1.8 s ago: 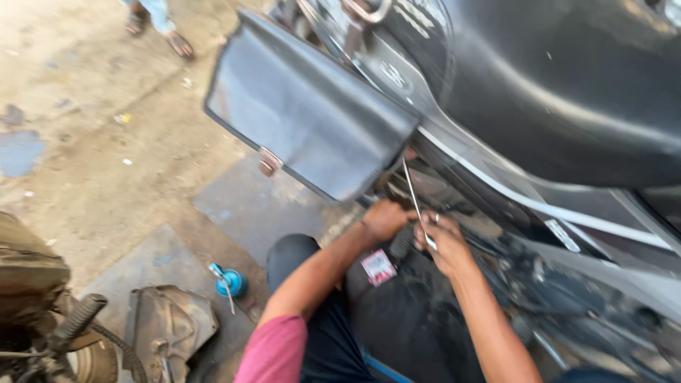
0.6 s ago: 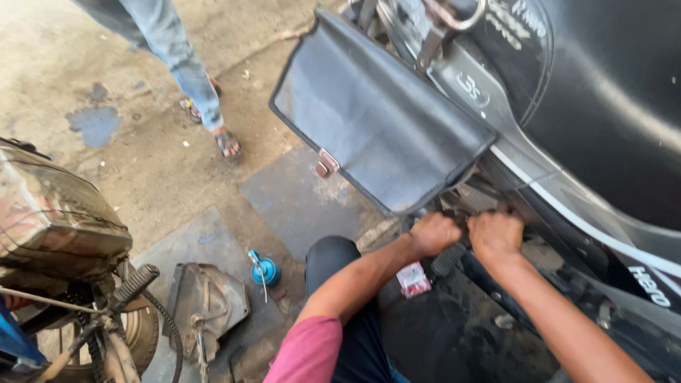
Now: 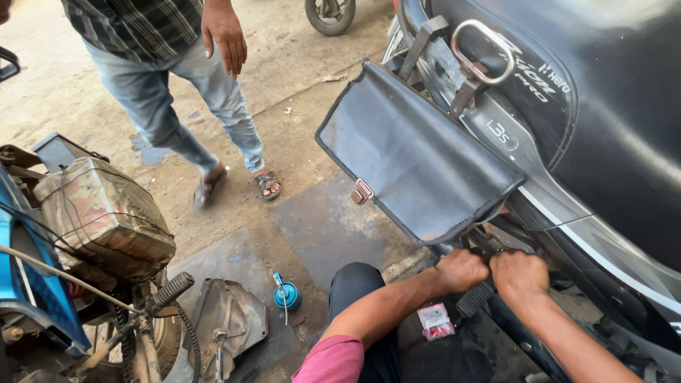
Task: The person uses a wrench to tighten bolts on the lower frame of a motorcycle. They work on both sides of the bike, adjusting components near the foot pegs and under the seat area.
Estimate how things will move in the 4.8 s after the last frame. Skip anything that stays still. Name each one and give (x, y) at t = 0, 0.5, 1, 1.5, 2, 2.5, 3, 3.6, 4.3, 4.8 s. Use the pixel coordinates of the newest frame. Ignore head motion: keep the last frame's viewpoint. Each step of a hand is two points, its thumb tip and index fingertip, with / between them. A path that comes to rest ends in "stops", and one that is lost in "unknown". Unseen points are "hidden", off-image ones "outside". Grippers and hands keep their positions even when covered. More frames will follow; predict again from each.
silver ring wrench: hidden hidden hidden hidden hidden (513, 275) (511, 284) (518, 288) (521, 288) (504, 259)
left hand: (477, 277)/(472, 276) (467, 283)/(468, 280) (451, 285)/(464, 280) (451, 288)/(453, 287) (452, 286)/(452, 288) (455, 285)/(458, 285) (463, 282)/(478, 275) (462, 284)/(476, 277) (468, 279)/(462, 278) (464, 279)/(461, 277)
right hand: (504, 268)/(502, 270) (496, 268)/(504, 274) (502, 276)/(505, 280) (497, 268)/(502, 274) (483, 251)/(500, 255) (522, 292)/(533, 292) (517, 293)/(531, 305) (533, 314)/(542, 308) (504, 310)/(507, 279) (498, 256)/(498, 252)

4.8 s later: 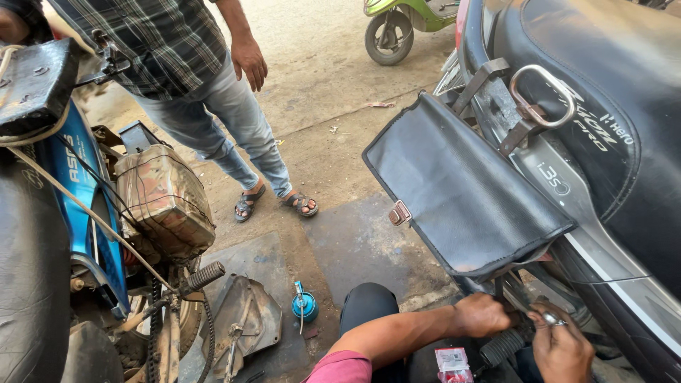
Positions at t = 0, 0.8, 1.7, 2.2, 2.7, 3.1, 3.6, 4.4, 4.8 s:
silver ring wrench: (543, 315) (551, 280) (559, 286) (556, 286) (541, 349) outside outside outside outside
left hand: (493, 328)/(489, 325) (493, 330)/(488, 330) (504, 328)/(515, 326) (499, 330)/(509, 326) (486, 335)/(484, 330) (492, 332)/(507, 320) (492, 335)/(517, 338) (497, 330)/(513, 336) (499, 318)/(515, 313)
right hand: (536, 310)/(537, 306) (539, 280)/(534, 282) (550, 283)/(541, 299) (548, 286)/(536, 297) (533, 345)/(534, 341) outside outside outside outside

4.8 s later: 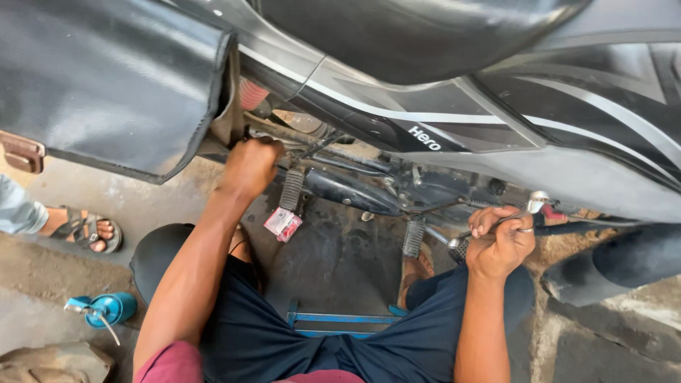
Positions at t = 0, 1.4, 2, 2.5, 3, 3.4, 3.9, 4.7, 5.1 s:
silver ring wrench: (529, 210) (457, 200) (312, 148) (311, 129) (295, 133) (295, 131) (294, 128) (301, 142) (298, 144)
left hand: (272, 169)/(280, 155) (279, 154)/(278, 154) (277, 165)/(283, 157) (271, 229)/(272, 226) (284, 249)/(287, 245) (290, 245)/(295, 240) (291, 235)/(295, 229) (279, 232)/(281, 220) (255, 224)/(256, 214)
right hand: (518, 224)/(502, 216) (453, 219)/(433, 214) (312, 145)/(303, 144) (304, 132)/(299, 131) (300, 120)/(298, 118) (299, 119)/(299, 126) (301, 115)/(300, 129) (313, 123)/(314, 129) (309, 121)/(309, 127)

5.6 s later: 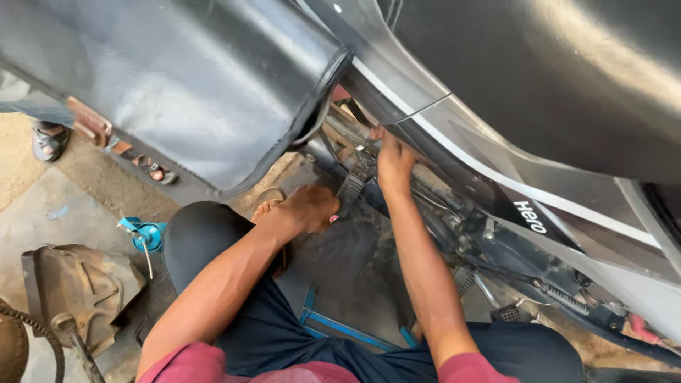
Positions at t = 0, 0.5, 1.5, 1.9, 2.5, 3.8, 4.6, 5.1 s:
silver ring wrench: (372, 146) (343, 213) (379, 239) (385, 156) (352, 208) (660, 376) (429, 202) (382, 113)
left hand: (313, 219)/(315, 211) (300, 221)/(297, 214) (320, 214)/(325, 210) (323, 207)/(327, 197) (316, 204)/(320, 195) (310, 204)/(320, 203) (331, 209)/(335, 200) (319, 206)/(325, 196)
right hand: (390, 126)/(382, 135) (328, 258)/(333, 257) (364, 245)/(361, 246) (380, 156)/(373, 149) (358, 201)/(346, 201) outside (418, 209)/(409, 202) (372, 114)/(366, 110)

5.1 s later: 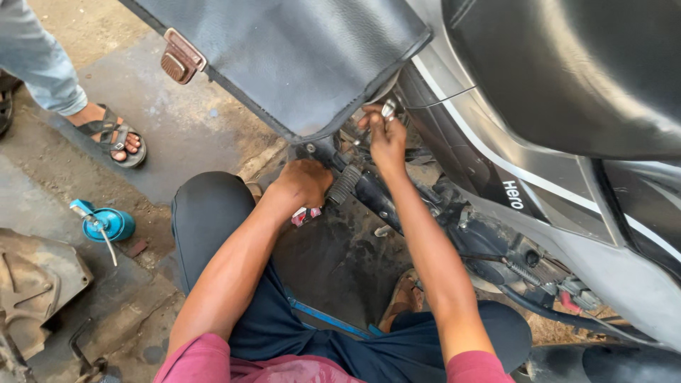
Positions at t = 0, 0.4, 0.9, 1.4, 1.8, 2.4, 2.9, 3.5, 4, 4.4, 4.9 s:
silver ring wrench: (381, 116) (372, 119) (381, 122) (359, 140) (361, 139) stops
left hand: (313, 197)/(318, 189) (317, 199)/(321, 189) (318, 198)/(327, 190) (324, 199)/(330, 191) (328, 198)/(334, 192) (330, 200)/(336, 192) (328, 200)/(334, 193) (329, 199)/(335, 193) (325, 191)/(331, 181) stops
right hand: (373, 116)/(365, 112) (367, 106)/(364, 114) (379, 119)/(372, 134) (365, 110)/(362, 124) (367, 120)/(368, 130) (406, 103)/(394, 120) (393, 92)/(388, 84) (405, 114)/(401, 128) (404, 119)/(395, 134) (395, 112)/(384, 129) (345, 113)/(358, 90)

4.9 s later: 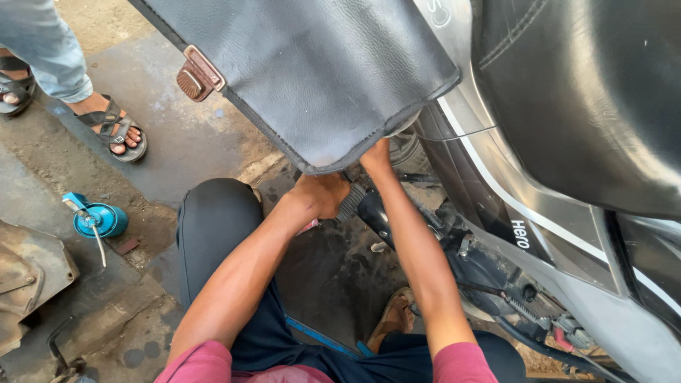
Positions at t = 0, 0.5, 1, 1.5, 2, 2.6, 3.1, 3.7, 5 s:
left hand: (326, 206)/(331, 198) (324, 205)/(328, 193) (329, 208)/(331, 199) (332, 207)/(334, 197) (326, 205)/(330, 193) (312, 198)/(309, 190) (313, 194)/(316, 188) (308, 200)/(312, 191) (204, 380)/(207, 377)
right hand: (354, 129)/(370, 107) (392, 124)/(377, 132) (368, 129)/(362, 125) (406, 134)/(403, 146) (411, 139)/(397, 141) (387, 119)/(379, 120) (395, 118)/(377, 122) (387, 128)/(369, 130) (374, 122)/(364, 127)

